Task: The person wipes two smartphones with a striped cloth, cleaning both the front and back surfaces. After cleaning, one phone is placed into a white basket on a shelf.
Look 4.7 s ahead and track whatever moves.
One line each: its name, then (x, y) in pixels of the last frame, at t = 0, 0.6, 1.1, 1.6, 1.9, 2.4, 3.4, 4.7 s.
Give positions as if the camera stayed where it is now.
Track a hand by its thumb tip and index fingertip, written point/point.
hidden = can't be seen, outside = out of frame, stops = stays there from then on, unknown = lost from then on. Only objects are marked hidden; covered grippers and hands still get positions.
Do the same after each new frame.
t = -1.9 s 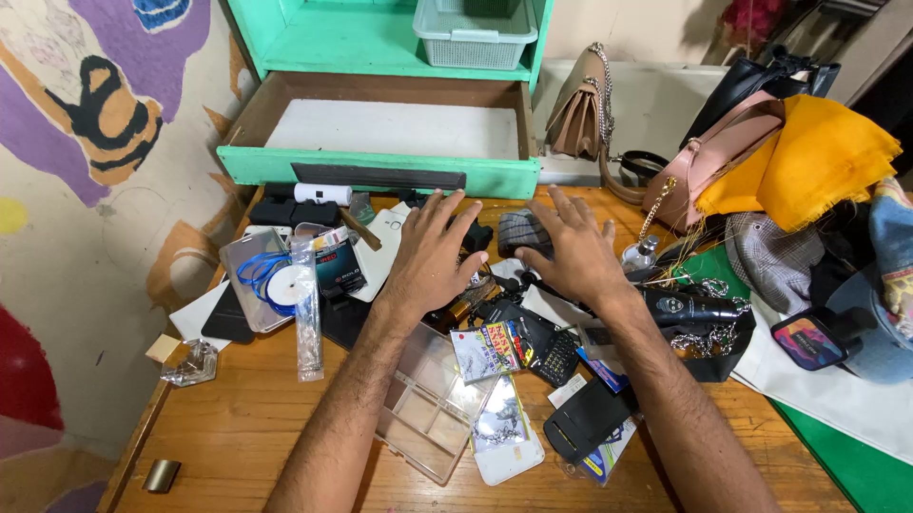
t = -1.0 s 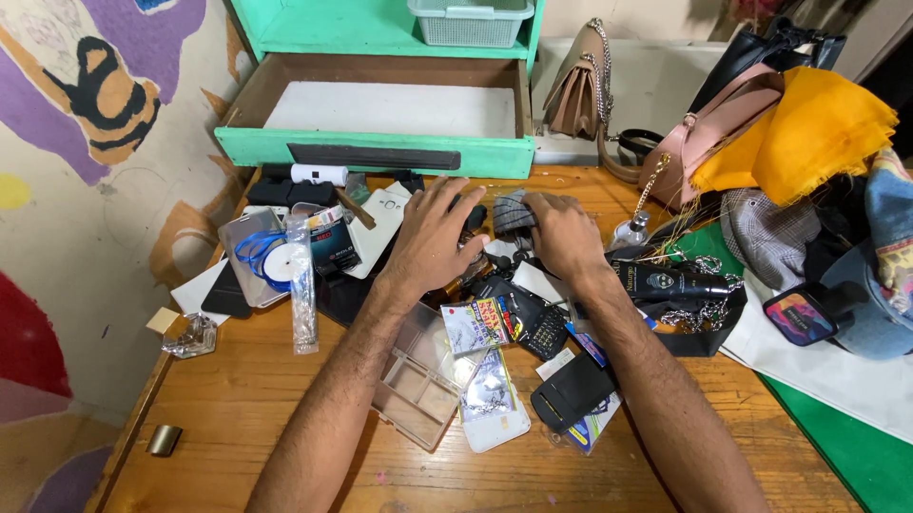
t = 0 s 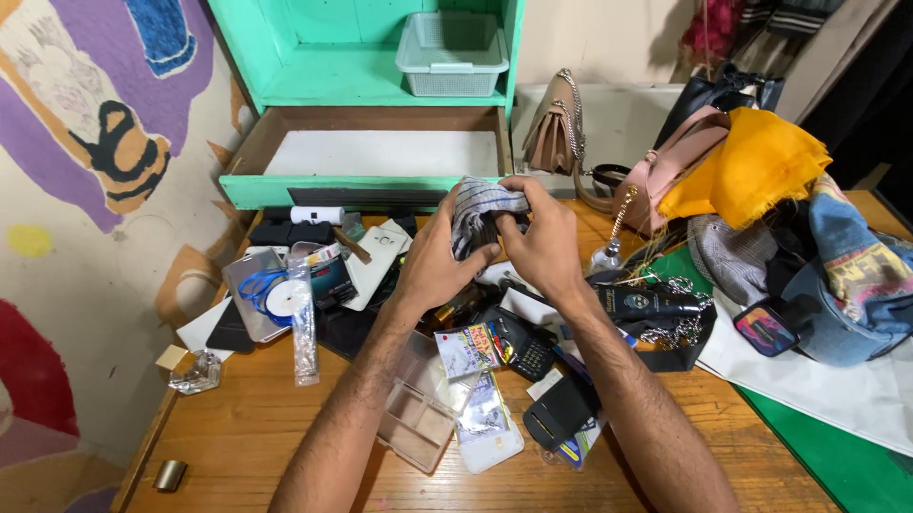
blue and grey striped cloth: (482, 211) (399, 218) (412, 251) (402, 248) (394, 248) (406, 260) (395, 260) (389, 264)
left hand: (499, 245)/(461, 178) (387, 212)/(381, 190) (396, 256)/(388, 210) (400, 206)/(390, 196) (387, 203)/(375, 198) (416, 210)/(417, 197) (411, 212)/(414, 199) (404, 206)/(411, 207)
right hand: (505, 215)/(501, 183) (408, 204)/(410, 192) (430, 189)/(431, 177) (424, 190)/(425, 160) (418, 210)/(421, 167) (427, 189)/(435, 168) (421, 199)/(416, 180) (424, 201)/(422, 184)

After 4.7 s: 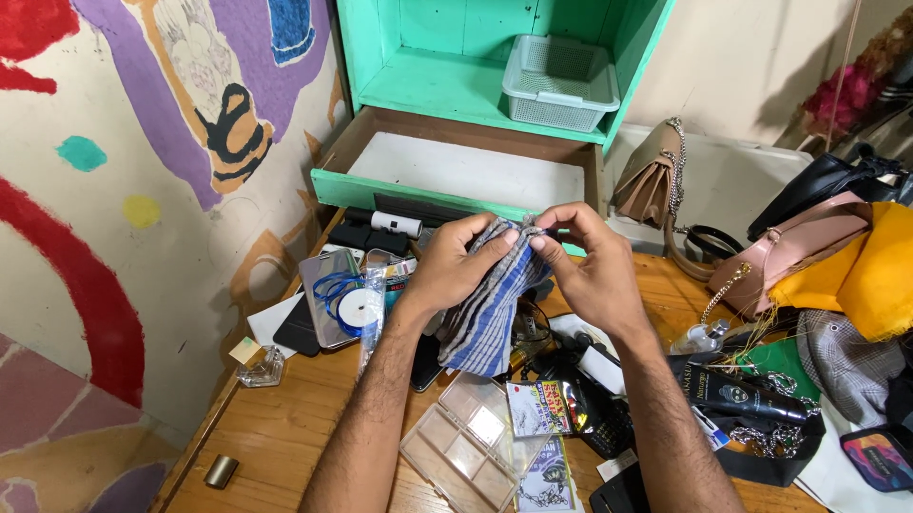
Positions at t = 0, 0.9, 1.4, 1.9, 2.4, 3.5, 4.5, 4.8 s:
blue and grey striped cloth: (489, 296) (499, 297) (501, 300) (502, 300) (496, 301) (500, 287) (481, 268) (498, 283)
left hand: (513, 238)/(518, 240) (513, 232)/(517, 213) (520, 237)/(523, 224) (507, 230)/(523, 217) (505, 229)/(513, 221) (515, 233)/(521, 213) (465, 207)/(460, 187) (504, 226)/(506, 206)
right hand: (535, 237)/(538, 220) (530, 241)/(528, 216) (528, 245)/(527, 224) (527, 241)/(521, 220) (529, 241)/(520, 225) (525, 252)/(525, 219) (519, 266)/(506, 241) (521, 254)/(524, 204)

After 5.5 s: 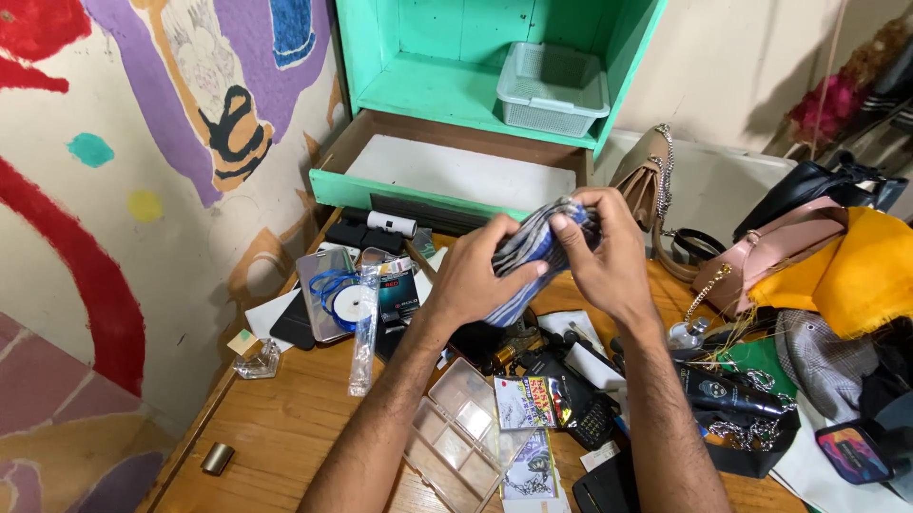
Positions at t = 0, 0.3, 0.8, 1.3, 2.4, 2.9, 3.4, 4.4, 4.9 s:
blue and grey striped cloth: (535, 254) (572, 265) (559, 249) (540, 260) (513, 221) (534, 246) (486, 280) (497, 343) (494, 347)
left hand: (544, 268)/(520, 236) (548, 276)/(533, 284) (504, 232)/(501, 226) (485, 226)/(474, 218) (502, 229)/(493, 207) (490, 274)/(477, 250) (482, 263)/(468, 254) (440, 318)/(433, 314) (440, 324)/(434, 312)
right hand: (558, 217)/(570, 206) (626, 197)/(644, 186) (625, 195)/(629, 198) (591, 229)/(596, 233) (558, 225)/(555, 229) (540, 246)/(554, 240) (491, 268)/(490, 251) (463, 328)/(461, 326) (452, 326)/(481, 310)

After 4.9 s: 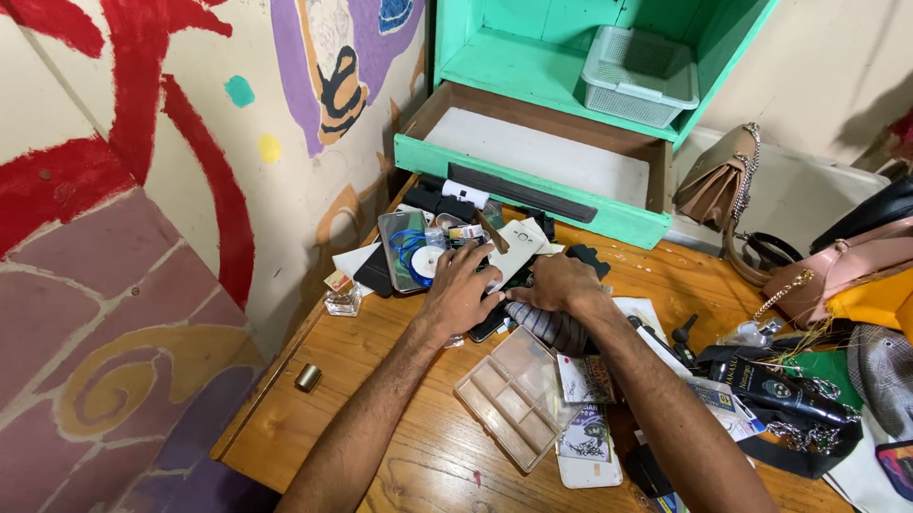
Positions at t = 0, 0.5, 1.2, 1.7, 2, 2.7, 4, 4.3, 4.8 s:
blue and grey striped cloth: (551, 322) (551, 320) (564, 298) (569, 298) (563, 298) (581, 270) (557, 261) (561, 263) (561, 270)
smartphone in a clear case: (404, 251) (404, 251) (404, 251) (404, 251) (405, 234) (421, 236) (474, 276) (493, 269) (503, 268)
white spool of blue ribbon: (425, 259) (425, 259) (425, 259) (425, 259) (425, 259) (425, 259) (507, 284) (519, 286) (523, 285)
left hand: (501, 293)/(496, 281) (502, 288)/(496, 275) (499, 285)/(500, 263) (492, 261)/(493, 248) (413, 246)/(401, 228) (432, 252)/(396, 221) (484, 259)/(470, 237) (483, 236)/(460, 205) (499, 257)/(501, 234)
right hand: (514, 295)/(541, 286) (502, 301)/(540, 285) (529, 267)/(537, 268) (543, 265)/(550, 261) (534, 266)/(541, 261) (559, 233)/(570, 222) (558, 245)/(560, 223) (562, 247)/(565, 225) (561, 251)/(564, 232)

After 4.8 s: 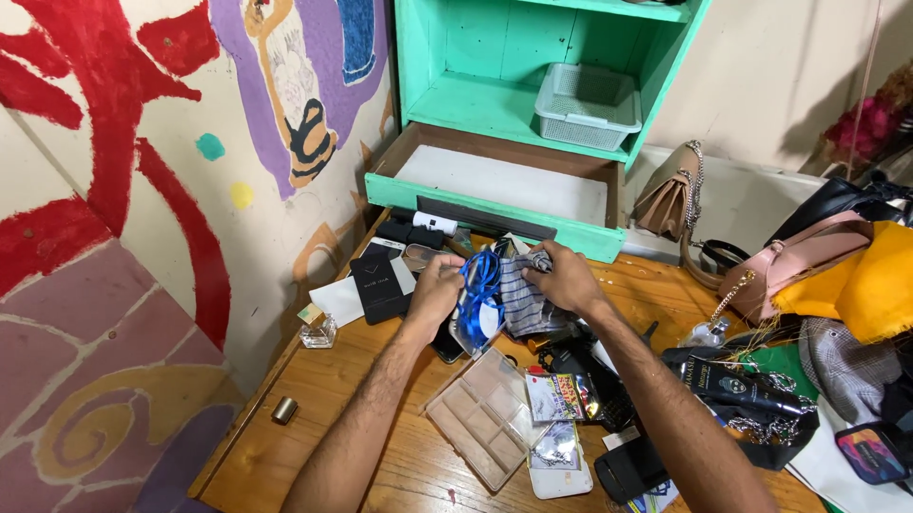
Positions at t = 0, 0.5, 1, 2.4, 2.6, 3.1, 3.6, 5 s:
blue and grey striped cloth: (526, 294) (519, 289) (522, 284) (543, 222) (551, 230) (616, 230) (618, 235) (651, 226)
smartphone in a clear case: (465, 296) (464, 287) (473, 248) (517, 256) (542, 274) (596, 245) (618, 198) (623, 246)
white spool of blue ribbon: (484, 311) (478, 312) (471, 321) (460, 326) stops
left hand: (464, 285)/(466, 264) (478, 293)/(459, 245) (462, 263)/(465, 249) (516, 214)/(519, 209) (534, 217)/(540, 213) (609, 235)/(612, 216) (611, 199)/(610, 184) (621, 228)/(629, 217)
right hand: (524, 276)/(527, 257) (518, 274)/(523, 254) (521, 269)/(526, 245) (541, 237)/(540, 206) (547, 261)/(554, 220) (592, 252)/(616, 206) (595, 258)/(605, 216) (630, 231)/(651, 191)

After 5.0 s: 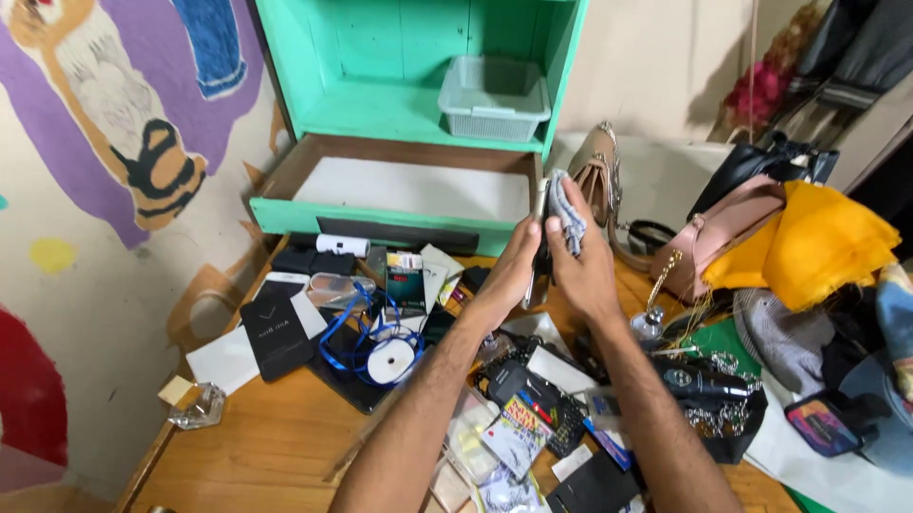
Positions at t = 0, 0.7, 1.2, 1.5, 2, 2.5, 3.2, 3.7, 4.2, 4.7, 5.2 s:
blue and grey striped cloth: (568, 214) (534, 229) (530, 232) (535, 233) (521, 241) (539, 234) (505, 253) (558, 235) (519, 254) (530, 243) (506, 256)
smartphone in a clear case: (541, 239) (520, 225) (525, 224) (528, 230) (515, 213) (528, 215) (487, 191) (543, 259) (492, 195) (480, 189) (476, 186)
left hand: (538, 219)/(547, 206) (520, 209)/(528, 201) (516, 212)/(550, 217) (514, 213)/(541, 217) (498, 207)/(527, 211) (510, 201)/(557, 213) (464, 198)/(504, 201) (539, 226)/(567, 245) (467, 184)/(517, 191) (448, 194)/(499, 183) (447, 191)/(496, 197)
right hand: (547, 222)/(562, 175) (517, 241)/(532, 195) (513, 246)/(524, 199) (524, 241)/(530, 194) (506, 256)/(514, 209) (532, 245)/(540, 196) (497, 278)/(484, 228) (554, 244)/(558, 198) (516, 278)/(493, 246) (525, 271)/(497, 234) (496, 296)/(473, 245)

